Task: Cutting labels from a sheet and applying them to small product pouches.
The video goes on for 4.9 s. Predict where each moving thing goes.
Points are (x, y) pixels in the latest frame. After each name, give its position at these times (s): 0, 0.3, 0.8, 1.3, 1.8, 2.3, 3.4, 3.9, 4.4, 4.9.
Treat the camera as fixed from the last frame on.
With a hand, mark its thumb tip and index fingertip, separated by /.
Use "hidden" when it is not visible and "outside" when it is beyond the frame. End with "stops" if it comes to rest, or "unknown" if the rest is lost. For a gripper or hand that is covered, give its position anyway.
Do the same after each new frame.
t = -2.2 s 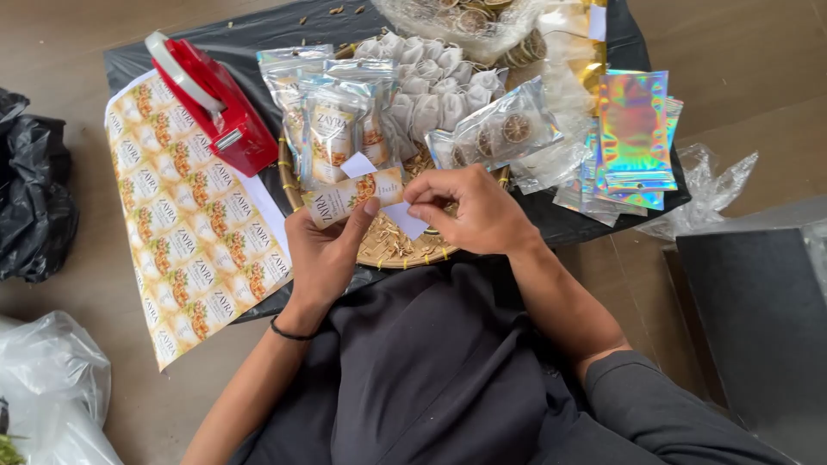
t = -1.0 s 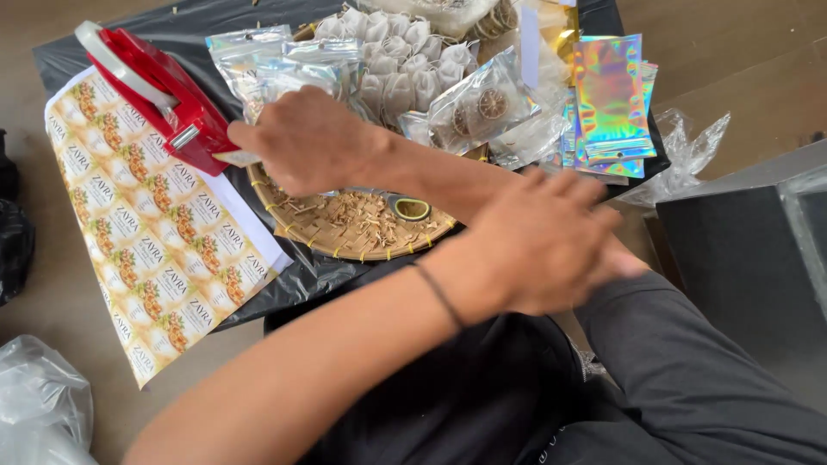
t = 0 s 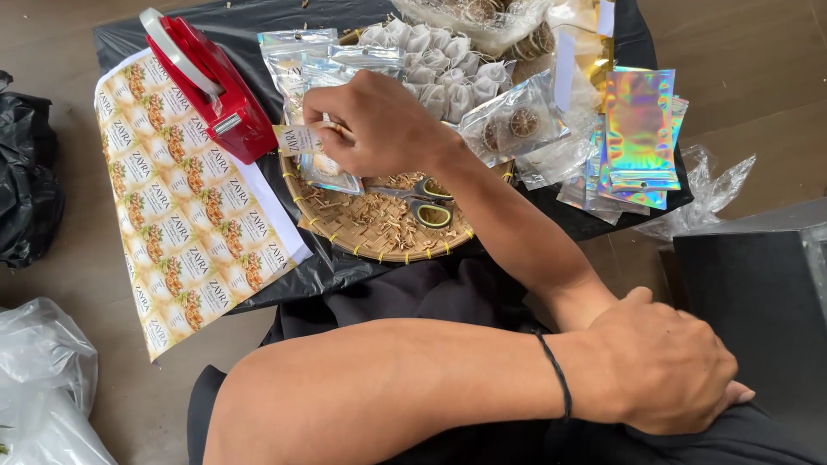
ZAYRA sticker label: (300, 139) (308, 129) (327, 119) (341, 115) (377, 122) (388, 162) (342, 166) (351, 169) (351, 168) (333, 148)
left hand: (753, 396)/(695, 385) (731, 396)/(654, 377) (686, 388)/(629, 369) (673, 411)/(658, 400) (585, 300)/(584, 302) (351, 165)/(339, 152) (320, 174)/(337, 191) (334, 175)/(345, 195) (342, 169)/(352, 164) (360, 170)/(342, 156)
right hand: (320, 130)/(315, 136) (317, 120)/(321, 127) (335, 107)/(341, 112) (351, 109)/(357, 110) (388, 122)/(385, 116) (397, 162)/(395, 155) (420, 208)/(414, 184) (423, 203)/(416, 180) (423, 202)/(408, 170) (410, 215)/(392, 186)

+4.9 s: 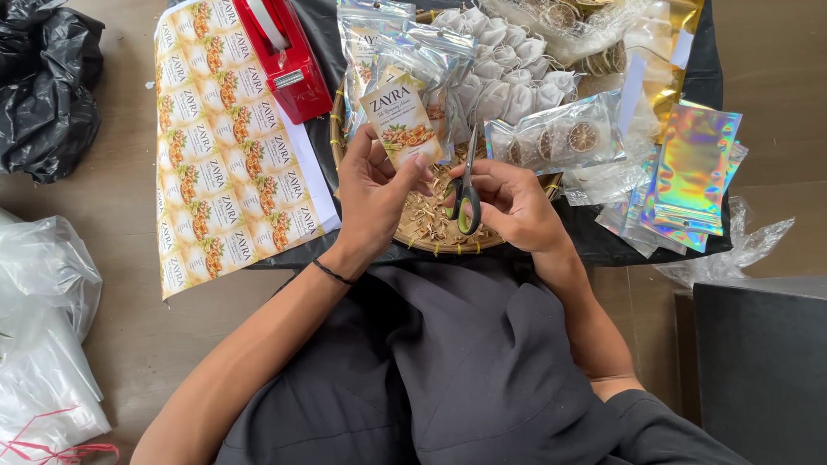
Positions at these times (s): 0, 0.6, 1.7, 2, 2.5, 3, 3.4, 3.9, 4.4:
right hand: (462, 206)/(449, 174) (461, 216)/(446, 183) (460, 219)/(448, 192) stops

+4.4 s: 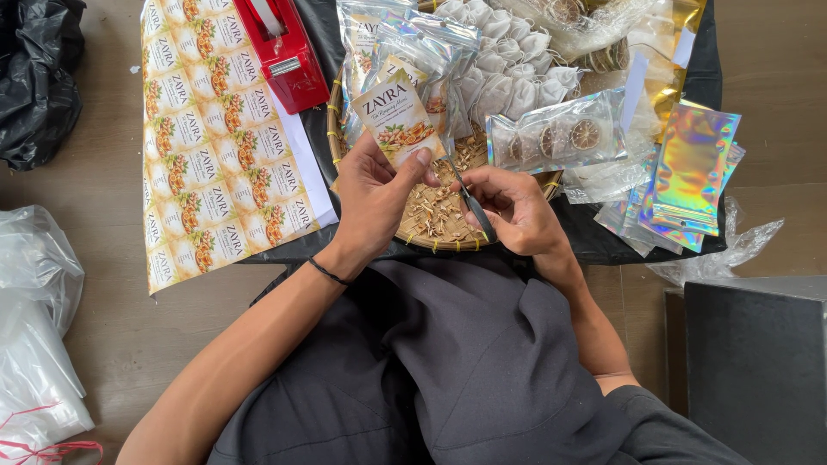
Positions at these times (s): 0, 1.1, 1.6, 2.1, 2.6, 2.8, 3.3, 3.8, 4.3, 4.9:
ZAYRA sticker label: (399, 121) (401, 125) (400, 126) (402, 129) (404, 130) stops
left hand: (430, 151)/(422, 137) (431, 153)/(423, 139) (427, 150)/(424, 141) (429, 151)/(427, 147) (431, 151)/(430, 150) (435, 152)/(430, 151) stops

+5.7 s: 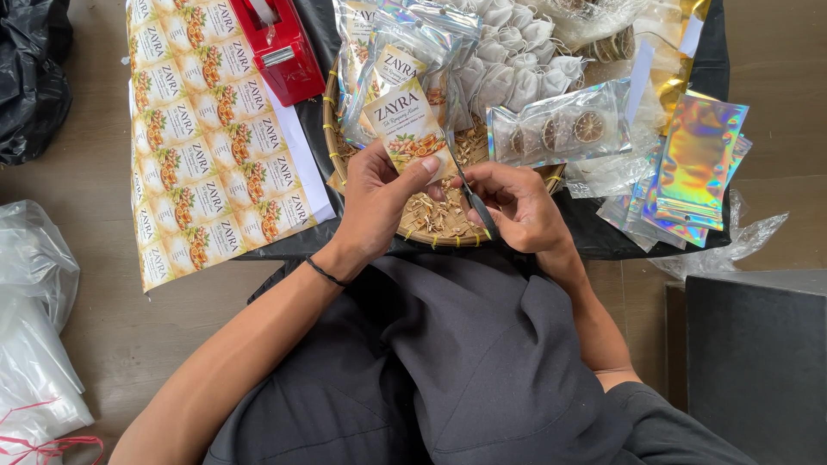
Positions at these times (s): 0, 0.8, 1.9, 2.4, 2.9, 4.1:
small black and green scissors: (469, 191) (470, 190) (470, 190) (470, 190) (473, 191) (486, 167)
left hand: (442, 160)/(436, 150) (433, 148)/(439, 148) (434, 149)/(439, 154) (433, 150)/(441, 155) (432, 151)/(438, 158) (409, 149)/(421, 147)
right hand: (466, 213)/(457, 189) (465, 211)/(455, 187) (468, 209)/(456, 183) (470, 207)/(458, 184) (467, 213)/(456, 187) (474, 188)/(474, 148)

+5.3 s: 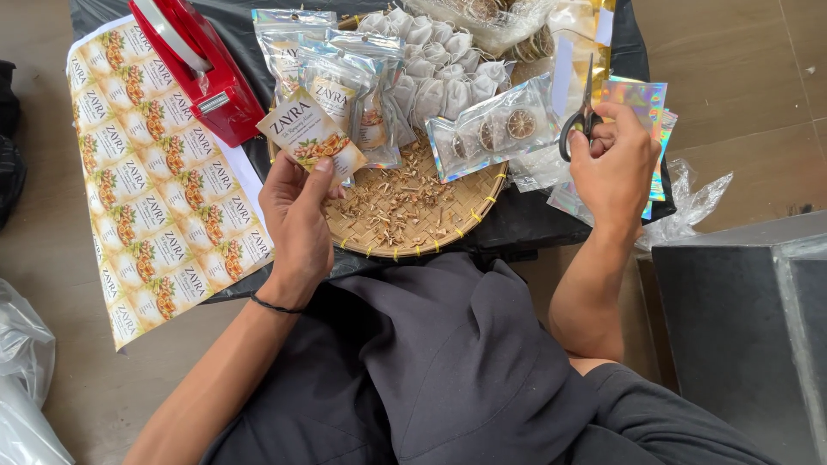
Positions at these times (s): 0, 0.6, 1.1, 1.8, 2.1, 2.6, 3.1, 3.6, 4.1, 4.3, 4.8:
ZAYRA sticker label: (311, 136) (317, 138) (410, 173) (517, 134) (512, 133) (478, 144) (370, 182) (414, 169) (483, 128) (490, 123) (472, 140)
small black and green scissors: (584, 116) (567, 122) hidden hidden hidden hidden (549, 138) stops
clear pouch of dried citrus slices: (494, 130) (494, 130) (494, 130) (494, 130) (476, 137) (439, 141) (353, 156) (374, 169) (377, 185) stops
left hand: (326, 158)/(325, 152) (331, 160)/(333, 156) (403, 195)/(401, 197) (406, 203)/(409, 191) (404, 202)/(406, 185) (404, 198)/(398, 157) (386, 198)/(332, 106) (398, 212)/(351, 103) (410, 212)/(366, 113) (408, 212)/(371, 115) (405, 216)/(375, 116)
right hand: (577, 137)/(593, 112) (574, 136)/(585, 112) (494, 146)/(502, 103) (533, 125)/(537, 127) (529, 120)/(532, 119) (498, 128)/(509, 134) (385, 161)/(393, 164) (429, 160)/(445, 163) (506, 131)/(519, 124) (512, 125)/(525, 132) (496, 132)/(523, 147)

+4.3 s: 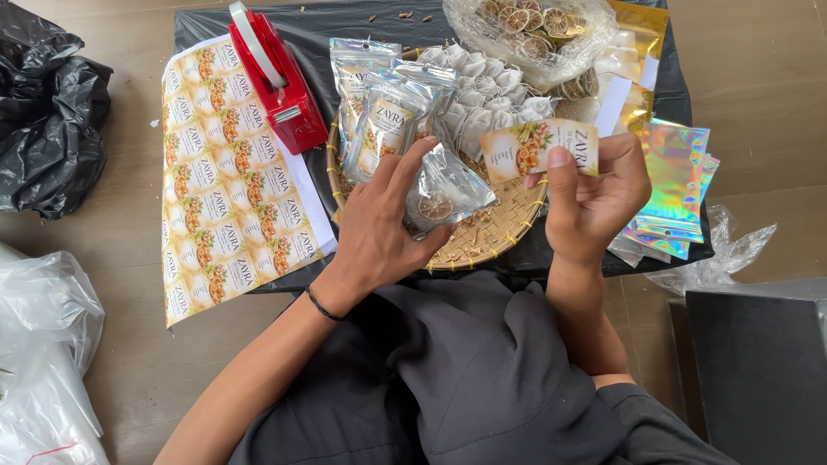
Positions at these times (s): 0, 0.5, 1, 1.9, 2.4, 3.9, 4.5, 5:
ZAYRA sticker label: (539, 149) (520, 163) (511, 167) (508, 193) (507, 199) (506, 188) stops
left hand: (452, 223)/(432, 133) (449, 227)/(435, 133) (447, 229)/(435, 135) (430, 224)/(448, 138) (429, 227)/(454, 147) stops
right hand: (559, 151)/(571, 159) (544, 157)/(567, 173) (522, 162)/(539, 166) (512, 198)/(499, 177) (529, 224)/(503, 185) (500, 188)/(502, 165) stops

